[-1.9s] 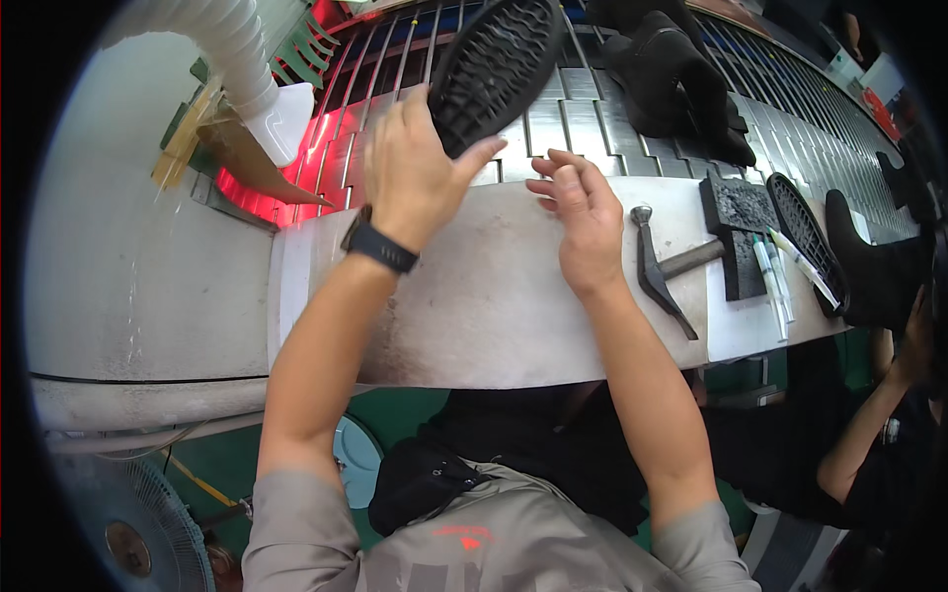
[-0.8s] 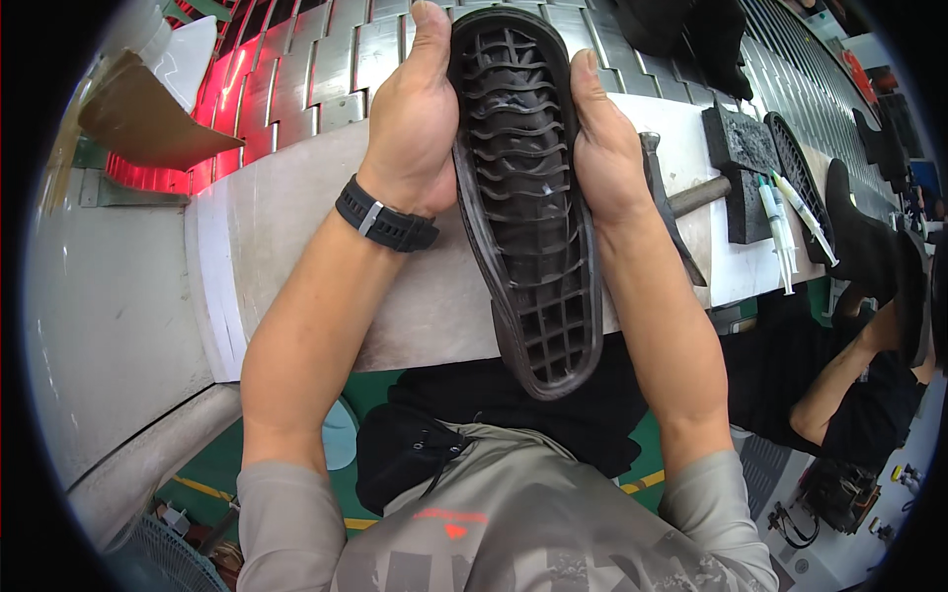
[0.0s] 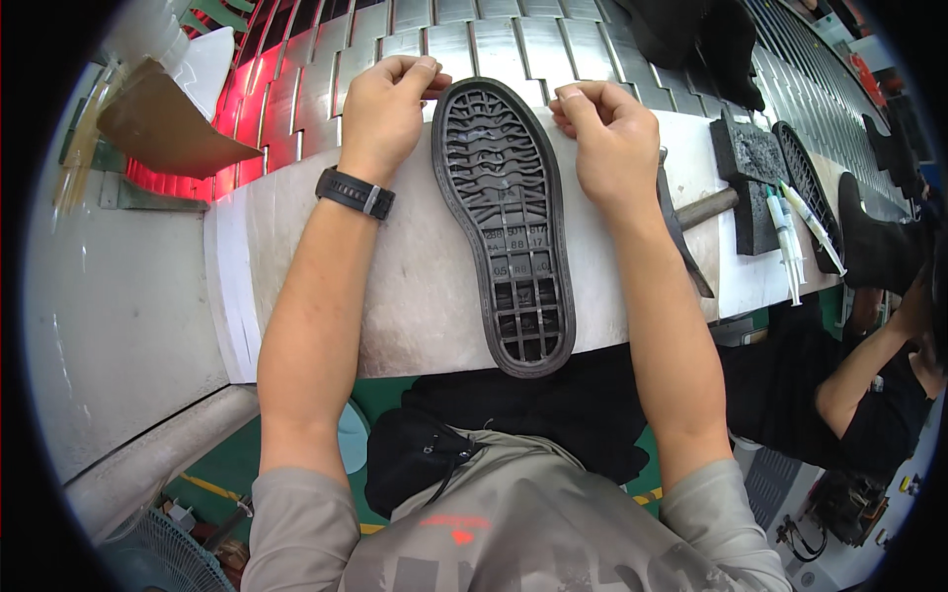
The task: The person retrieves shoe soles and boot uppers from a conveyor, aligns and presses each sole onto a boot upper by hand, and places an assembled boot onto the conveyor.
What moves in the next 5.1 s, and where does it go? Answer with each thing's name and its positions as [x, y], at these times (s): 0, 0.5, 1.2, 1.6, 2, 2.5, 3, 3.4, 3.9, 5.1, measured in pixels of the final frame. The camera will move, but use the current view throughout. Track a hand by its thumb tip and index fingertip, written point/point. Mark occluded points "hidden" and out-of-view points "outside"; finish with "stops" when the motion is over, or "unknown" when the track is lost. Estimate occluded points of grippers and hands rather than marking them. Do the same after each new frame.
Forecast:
dark suede zippered boot upper: hidden hidden hidden hidden hidden hidden hidden [261, 12] outside [661, 441]
left hand: [430, 53]/[440, 62] [427, 65]/[436, 63] [262, 24]/[220, 47] [267, 16]/[240, 32] [240, 27]/[221, 40] [239, 30]/[223, 38] [209, 41]/[197, 38] [241, 22]/[232, 14] outside [599, 474]/[616, 381]
right hand: [568, 86]/[559, 92] [553, 92]/[547, 103] [541, 128]/[546, 127] [532, 126]/[536, 124] [508, 125]/[517, 120] [525, 122]/[541, 124] [536, 134]/[552, 131] [537, 125]/[549, 124] [575, 187]/[586, 184] [674, 516]/[684, 484]

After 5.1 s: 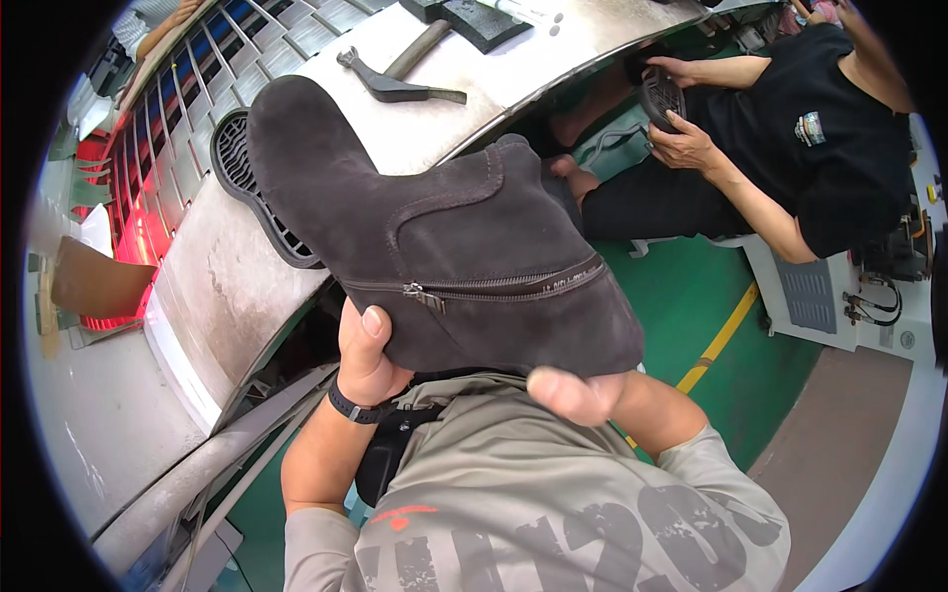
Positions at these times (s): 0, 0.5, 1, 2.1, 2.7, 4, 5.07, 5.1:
black rubber shoe sole: [252, 189] [252, 189] [252, 189] [301, 183] [316, 299] [309, 307] [297, 280] [297, 280]
dark suede zippered boot upper: [452, 252] [542, 239] [494, 272] [500, 238] [493, 235] [510, 235] [428, 335] [428, 335]
left hand: [374, 305]/[409, 235] [449, 344]/[382, 180] [473, 296]/[382, 181] [222, 131]/[211, 124] [202, 315]/[238, 256] [166, 326]/[225, 236] [153, 331]/[264, 223] [154, 331]/[264, 224]
right hand: [550, 332]/[527, 286] [510, 248]/[518, 188] [473, 226]/[545, 143] [476, 211]/[443, 236] [490, 204]/[449, 206] [509, 205]/[448, 255] [419, 291]/[380, 301] [419, 292]/[380, 300]

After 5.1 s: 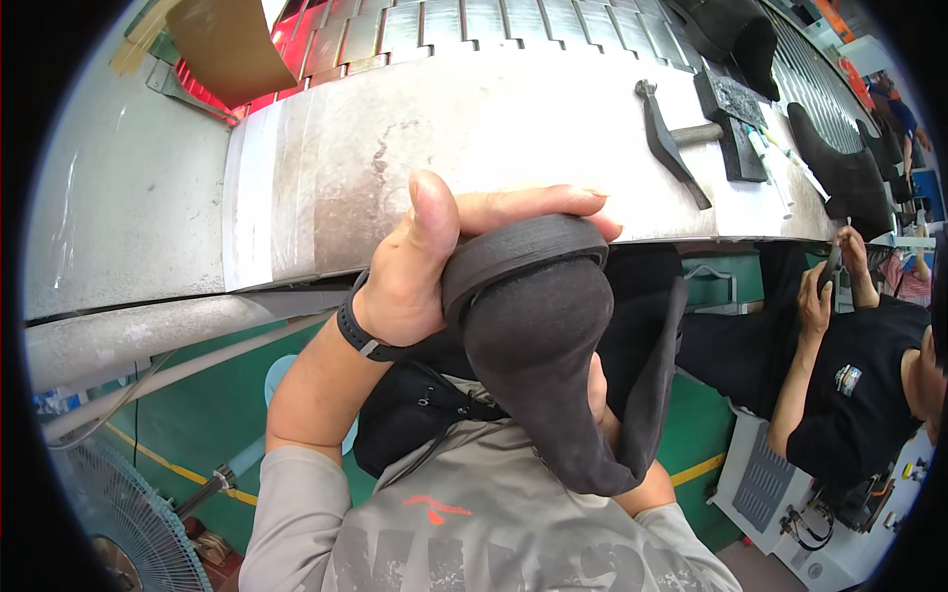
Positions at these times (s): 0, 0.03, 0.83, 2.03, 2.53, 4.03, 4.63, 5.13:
black rubber shoe sole: [518, 244] [520, 244] [515, 246] [542, 234] [546, 221] [598, 251] [602, 268] [596, 268]
dark suede zippered boot upper: [555, 363] [556, 363] [559, 363] [578, 349] [578, 351] [639, 341] [635, 357] [627, 347]
left hand: [377, 161]/[598, 195] [378, 163]/[599, 197] [395, 174]/[593, 203] [548, 159]/[609, 185] [541, 158]/[594, 189] [596, 318]/[596, 189] [600, 314]/[618, 225] [579, 271]/[612, 213]
right hand: [578, 324]/[527, 303] [578, 325]/[528, 303] [566, 333]/[519, 303] [554, 327]/[524, 347] [541, 325]/[513, 335] [582, 347]/[533, 391] [588, 359]/[537, 403] [584, 348]/[533, 390]

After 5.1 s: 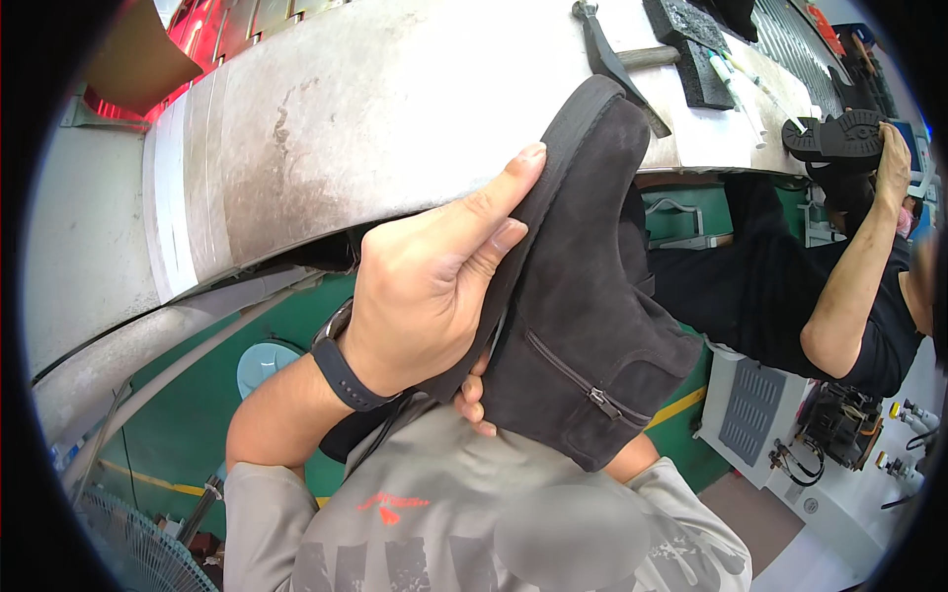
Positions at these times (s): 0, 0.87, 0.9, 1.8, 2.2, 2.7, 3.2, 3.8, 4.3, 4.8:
black rubber shoe sole: [533, 215] outside outside outside outside outside outside outside outside outside
dark suede zippered boot upper: [585, 303] [513, 20] [491, 10] outside outside outside [432, 4] [400, 65] [398, 72] [415, 5]
left hand: [513, 220]/[545, 144] [575, 79]/outside [551, 59]/outside [556, 68]/outside [536, 57]/outside [521, 43]/outside [477, 30]/outside [459, 18]/outside [455, 24]/outside [454, 37]/outside
right hand: [537, 305]/[484, 360] [555, 111]/[552, 77] [506, 100]/[545, 63] unknown

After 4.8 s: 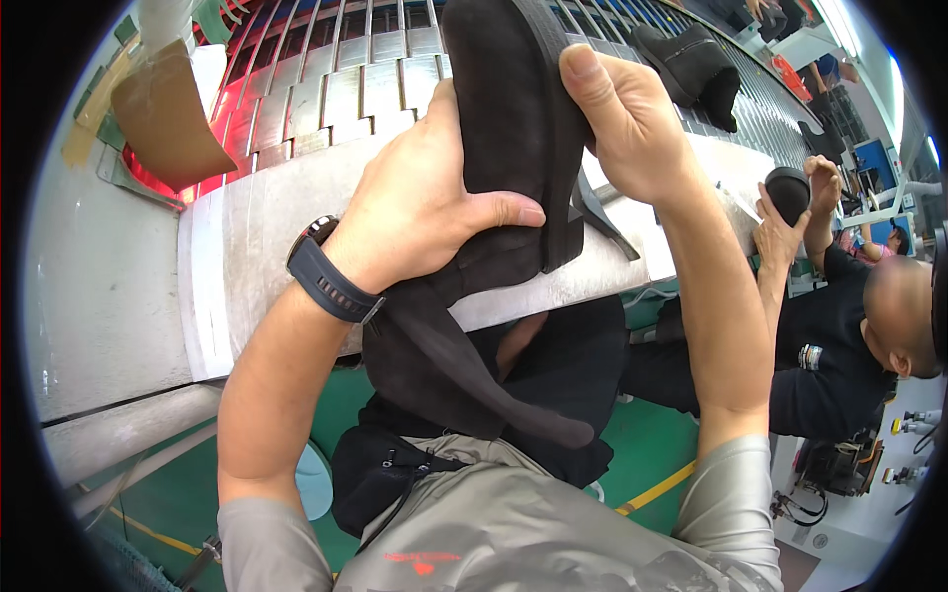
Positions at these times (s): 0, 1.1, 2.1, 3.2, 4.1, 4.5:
black rubber shoe sole: [564, 133] [573, 117] [586, 110] [511, 216] [494, 151] [493, 163]
dark suede zippered boot upper: [496, 178] [504, 173] [512, 153] [410, 303] [365, 206] [367, 197]
left hand: [521, 206]/[477, 78] [517, 221]/[462, 86] [520, 249]/[444, 92] [305, 250]/[326, 211] [453, 128]/[395, 81] [400, 125]/[363, 45]
right hand: [559, 52]/[571, 116] [556, 2]/[578, 86] outside/[540, 87] [571, 390]/[612, 257] [493, 178]/[478, 164] outside

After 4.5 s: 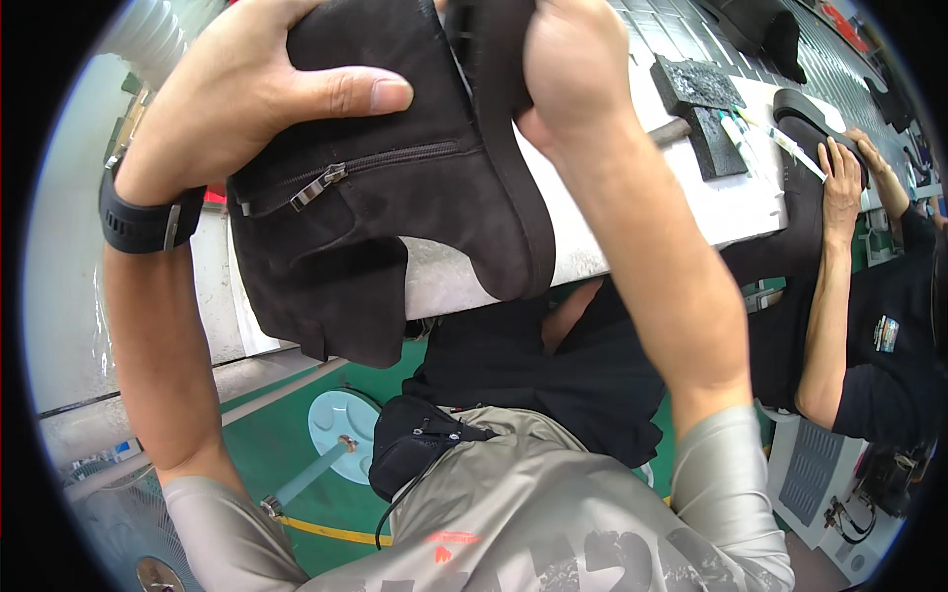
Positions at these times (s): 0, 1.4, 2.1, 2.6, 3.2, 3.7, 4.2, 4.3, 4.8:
black rubber shoe sole: [507, 126] [476, 107] [560, 418] [531, 494] [502, 314] [516, 220] [528, 230] [527, 229] [526, 216]
dark suede zippered boot upper: [378, 178] [365, 153] [416, 422] [413, 479] [323, 274] [386, 254] [395, 257] [394, 258] [408, 261]
left hand: [391, 103]/[353, 34] [387, 170]/[327, 44] [436, 469]/[371, 351] [448, 489]/[378, 441] [388, 346]/[370, 253] [502, 360]/[462, 243] [510, 374]/[461, 248] stops
right hand: outside outside [582, 549]/[452, 261] [588, 588]/[489, 435] [509, 418]/[485, 268] [535, 288]/[539, 238] [556, 290]/[556, 253] [556, 288]/[556, 252] [535, 290]/[556, 254]

